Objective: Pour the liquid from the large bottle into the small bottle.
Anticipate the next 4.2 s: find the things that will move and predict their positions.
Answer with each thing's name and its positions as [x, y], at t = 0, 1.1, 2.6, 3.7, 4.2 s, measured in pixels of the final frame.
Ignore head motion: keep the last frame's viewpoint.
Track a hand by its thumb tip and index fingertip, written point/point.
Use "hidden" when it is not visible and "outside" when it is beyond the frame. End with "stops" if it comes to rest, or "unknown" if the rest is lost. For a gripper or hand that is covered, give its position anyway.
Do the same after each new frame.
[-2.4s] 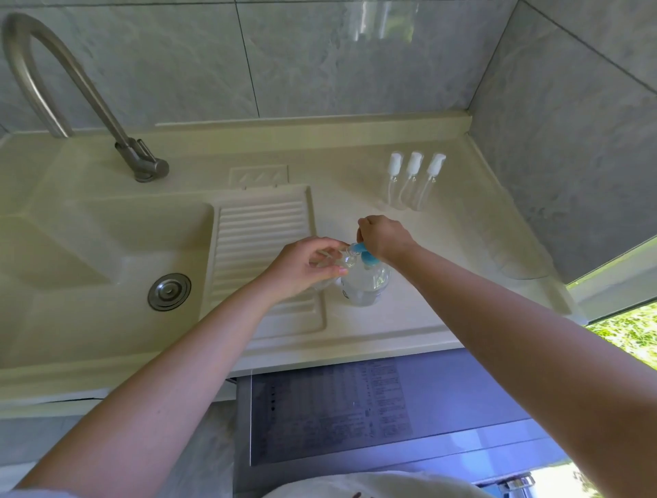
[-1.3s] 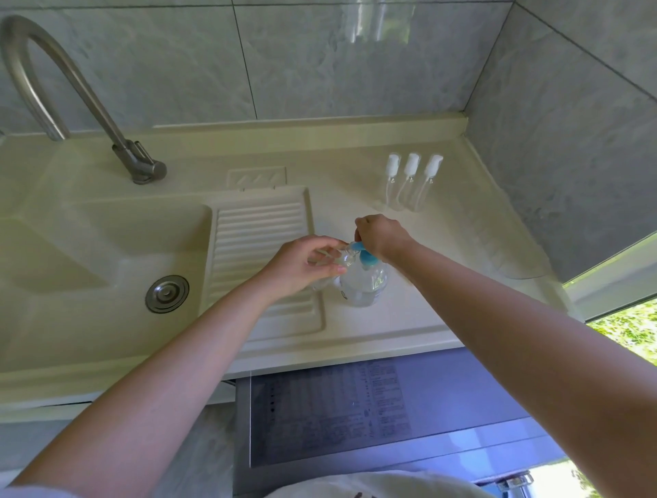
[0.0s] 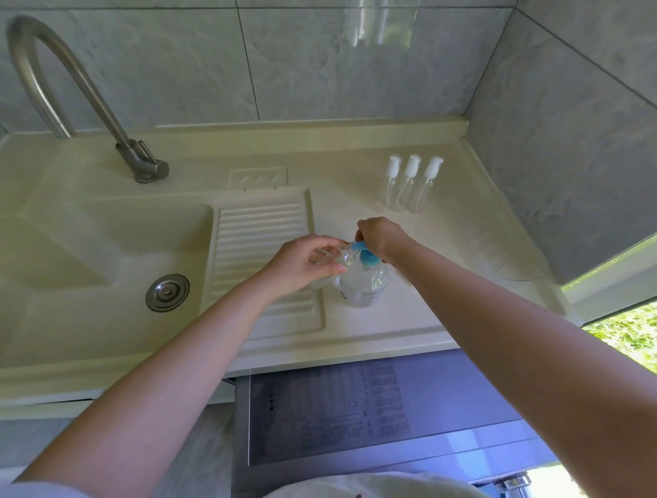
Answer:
right hand: [369, 246]/[363, 243] [366, 232]/[360, 247] [367, 234]/[366, 245] [363, 225]/[363, 243] [359, 225]/[361, 245]

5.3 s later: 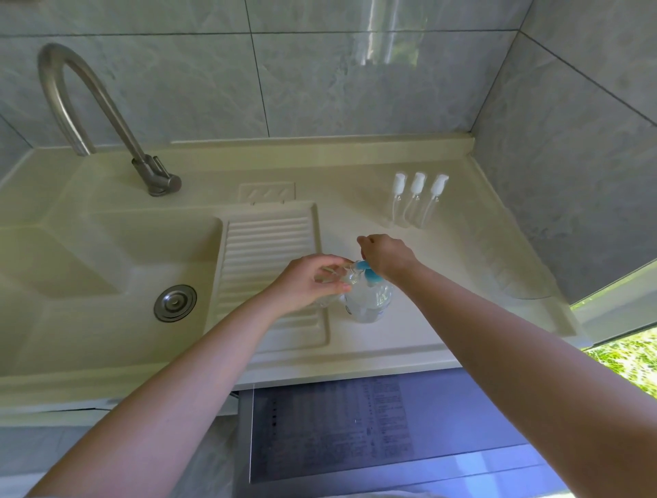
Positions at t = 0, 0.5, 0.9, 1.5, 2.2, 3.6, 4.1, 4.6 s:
right hand: [368, 244]/[367, 261] [373, 251]/[368, 261] [376, 259]/[371, 260] [376, 255]/[371, 257] [374, 255]/[372, 253] [372, 247]/[368, 254] [368, 256]/[368, 254] [371, 256]/[365, 254]

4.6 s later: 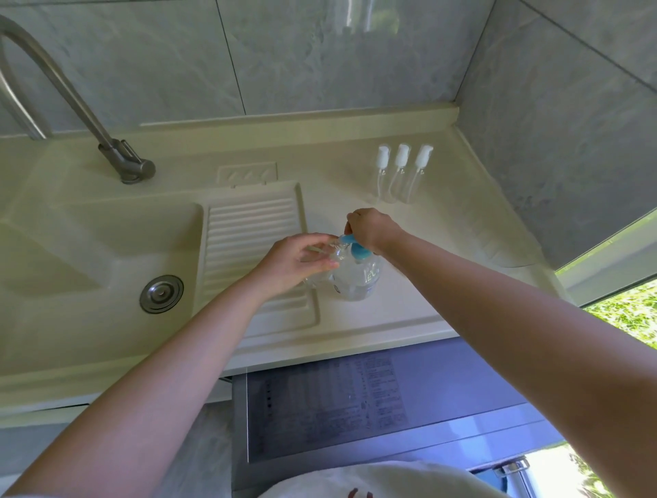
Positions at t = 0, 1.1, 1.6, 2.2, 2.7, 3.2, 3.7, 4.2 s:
right hand: [357, 234]/[351, 232] [354, 220]/[349, 236] [351, 215]/[347, 234] [350, 220]/[347, 237] [352, 219]/[348, 235] [352, 221]/[349, 235] [346, 214]/[347, 233] [349, 211]/[349, 231]

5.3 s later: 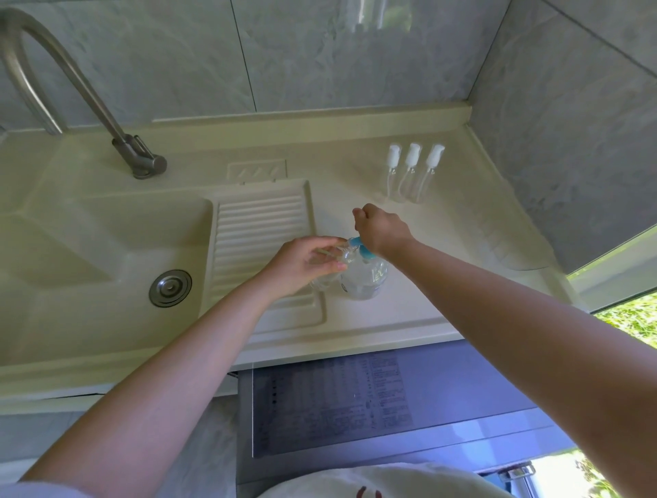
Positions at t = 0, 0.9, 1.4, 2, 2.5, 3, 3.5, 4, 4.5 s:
right hand: [362, 211]/[360, 227] [366, 223]/[361, 233] [368, 225]/[364, 229] [367, 229]/[363, 232] [367, 221]/[363, 231] [370, 231]/[364, 231] stops

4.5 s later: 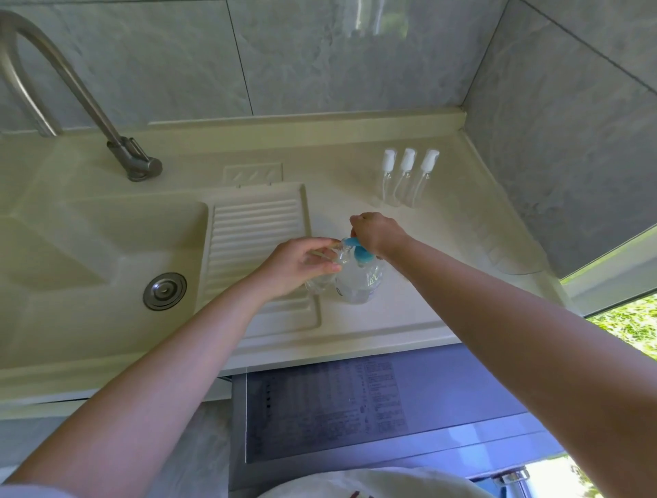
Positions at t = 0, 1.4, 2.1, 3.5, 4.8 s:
right hand: [362, 234]/[359, 237] [360, 236]/[355, 236] [361, 220]/[353, 233] [356, 226]/[351, 239] [361, 234]/[354, 236]

